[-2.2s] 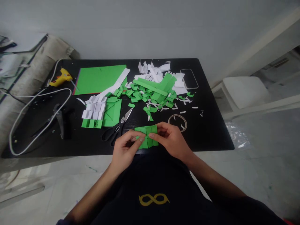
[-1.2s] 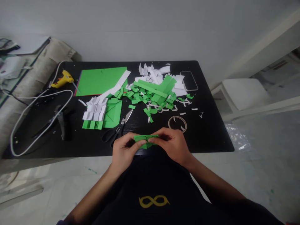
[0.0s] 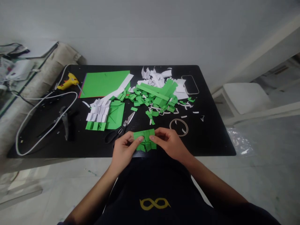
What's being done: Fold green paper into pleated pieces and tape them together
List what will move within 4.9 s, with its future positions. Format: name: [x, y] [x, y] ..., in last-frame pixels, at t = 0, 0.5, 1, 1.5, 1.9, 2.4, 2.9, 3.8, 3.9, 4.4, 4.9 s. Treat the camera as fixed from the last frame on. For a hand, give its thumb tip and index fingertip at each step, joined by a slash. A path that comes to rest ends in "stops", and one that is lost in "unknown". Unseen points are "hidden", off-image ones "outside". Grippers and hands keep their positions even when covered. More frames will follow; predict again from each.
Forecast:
green pleated paper piece: [145, 140] [143, 138] [145, 141] [148, 143] [145, 140] [141, 138] [141, 136] [142, 134] [145, 135] [146, 140] [146, 136]
thin roll of white tape: [179, 128] [179, 128] [179, 128] [179, 128] [179, 128] [179, 128] [179, 128] [179, 128] [179, 128] [177, 128] [169, 129]
left hand: [144, 136]/[136, 146] [143, 137]/[138, 136] [145, 138]/[140, 142] [149, 143]/[146, 145] [145, 139]/[144, 139] [145, 134]/[142, 140] [142, 133]/[140, 137] [139, 130]/[145, 125] [143, 132]/[150, 128] [146, 130]/[152, 130] [126, 133]/[126, 133]
right hand: [147, 138]/[151, 140] [145, 140]/[146, 139] [146, 138]/[146, 136] [147, 137]/[148, 139] [147, 135]/[147, 132] [144, 140]/[145, 129] [144, 139]/[144, 134] [156, 141]/[156, 140] [165, 134]/[165, 128] [175, 134]/[170, 118] [168, 131]/[166, 118]

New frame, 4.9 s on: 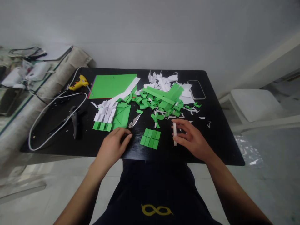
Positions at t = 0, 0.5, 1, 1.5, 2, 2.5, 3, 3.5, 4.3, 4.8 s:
black-handled scissors: [130, 127] [130, 129] [136, 136] [141, 142] [141, 141] [140, 139] [139, 139] [142, 142] [134, 131] [132, 130]
thin roll of white tape: [175, 134] [172, 134] [169, 136] [167, 139] [167, 139] [167, 141] [169, 141] [167, 141] [171, 142] [177, 140]
short white tape strip: hidden hidden hidden hidden hidden hidden hidden hidden [166, 130] [158, 136]
left hand: [131, 134]/[131, 135] [125, 138]/[121, 137] [132, 145]/[126, 141] [136, 150]/[131, 141] [132, 149]/[130, 141] [133, 147]/[130, 138] [131, 147]/[128, 142] [131, 149]/[131, 144] [129, 139]/[123, 139] [124, 139]/[122, 137]
right hand: [173, 135]/[172, 122] [173, 133]/[169, 123] [167, 149]/[164, 125] [167, 150]/[160, 129] [165, 147]/[161, 129] [165, 148]/[159, 131] [167, 142]/[162, 127] [165, 140]/[160, 125] [168, 146]/[164, 129] [169, 143]/[164, 133]

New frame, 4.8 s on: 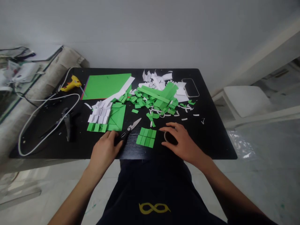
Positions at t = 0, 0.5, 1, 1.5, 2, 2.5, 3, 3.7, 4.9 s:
green pleated paper piece: [146, 137] [146, 137] [146, 137] [145, 140] [147, 141] [145, 143] [134, 134] [131, 136] [130, 129]
short white tape strip: [153, 135] [145, 143] hidden hidden hidden hidden [97, 129] [119, 122] [135, 125]
left hand: [120, 140]/[118, 137] [138, 141]/[139, 138] [137, 145]/[137, 148] [110, 131]/[107, 124] [113, 135]/[107, 125] [108, 135]/[104, 128] [101, 133]/[95, 129] [124, 133]/[114, 126] [136, 138]/[132, 131]
right hand: [164, 142]/[159, 131] [148, 153]/[144, 144] [148, 142]/[147, 132] [145, 149]/[141, 146] [148, 146]/[145, 137] [144, 146]/[143, 134] [129, 136]/[142, 129] [132, 135]/[136, 126] [133, 133]/[130, 128]

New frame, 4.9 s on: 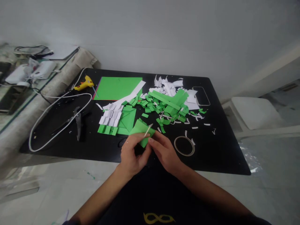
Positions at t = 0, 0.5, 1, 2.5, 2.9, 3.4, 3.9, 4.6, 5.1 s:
green pleated paper piece: [142, 133] [146, 137] [146, 140] [151, 141] [162, 144] [155, 144] stops
black-handled scissors: [124, 142] [124, 142] [124, 142] [124, 142] [124, 142] [124, 142] [138, 136] [139, 135] [148, 141]
thin roll of white tape: [184, 146] [184, 146] [184, 146] [184, 146] [184, 146] [184, 146] [183, 146] [187, 134] [176, 145]
left hand: [148, 143]/[146, 136] [141, 134]/[142, 136] [140, 130]/[141, 132] [137, 130]/[127, 133] [157, 145]/[159, 136] [149, 138]/[150, 130] [130, 145]/[129, 142] [130, 146]/[128, 142] [142, 157]/[134, 149]
right hand: [147, 138]/[143, 133] [150, 133]/[148, 133] [148, 135]/[146, 135] [155, 133]/[154, 137] [163, 135]/[162, 137] [152, 147]/[150, 138] [175, 151]/[172, 133] [182, 140]/[182, 122] [175, 156]/[169, 129]

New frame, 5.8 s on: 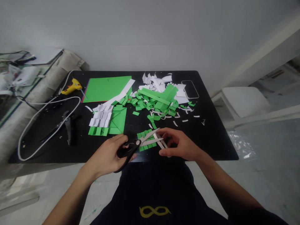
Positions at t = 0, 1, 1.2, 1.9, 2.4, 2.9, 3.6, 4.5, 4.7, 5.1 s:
green pleated paper piece: [147, 140] [147, 140] [147, 140] [147, 140] [147, 140] [147, 140] [147, 140] [147, 142] [148, 149] [156, 144]
black-handled scissors: [136, 144] [131, 138] [133, 142] [135, 143] [134, 142] [130, 134] [129, 131] [130, 127] stops
thin roll of white tape: [161, 142] [160, 142] [160, 142] [159, 138] [158, 141] [164, 140] [169, 138] [172, 137] stops
short white tape strip: hidden hidden hidden hidden [152, 129] [160, 127] [157, 128] [125, 132] [125, 132] [135, 133]
left hand: [135, 153]/[125, 151] [130, 146]/[120, 146] [130, 151]/[120, 151] [130, 151]/[120, 151] [120, 150]/[116, 153] [126, 142]/[119, 145] [125, 139]/[125, 139] [124, 138]/[126, 142] [124, 137]/[125, 140] [134, 138]/[136, 139]
right hand: [158, 153]/[153, 134] [158, 144]/[152, 132] [158, 142]/[153, 129] [155, 155]/[152, 126] [154, 158]/[150, 128] [162, 156]/[158, 127] [161, 142]/[154, 128] [139, 168]/[136, 143] [146, 161]/[139, 151] [161, 130]/[155, 136]

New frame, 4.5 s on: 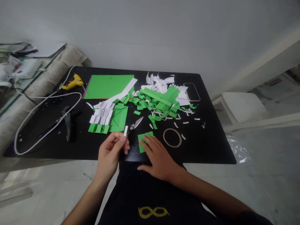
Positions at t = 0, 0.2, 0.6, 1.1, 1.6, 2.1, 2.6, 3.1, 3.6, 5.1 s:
green pleated paper piece: [146, 142] [147, 149] [156, 144] [150, 143] [131, 153] [129, 138] [130, 137] stops
short white tape strip: [126, 131] [126, 131] [136, 132] [134, 129] [129, 126] [115, 120] [115, 121] [115, 122] [116, 121] [111, 126]
left hand: [125, 136]/[126, 140] [125, 136]/[126, 139] [135, 137]/[136, 139] [142, 142]/[134, 136] [136, 142]/[128, 133] [119, 128]/[116, 125] [127, 131]/[117, 127] [128, 131]/[117, 127] [128, 130]/[118, 127] [125, 133]/[113, 131]
right hand: [138, 167]/[136, 142] [145, 161]/[139, 150] [162, 130]/[155, 136] [161, 137]/[152, 140] [137, 150]/[134, 140] [130, 135]/[134, 134] [129, 139]/[134, 131] [132, 137]/[139, 126] [136, 146]/[129, 134] [141, 133]/[137, 120]

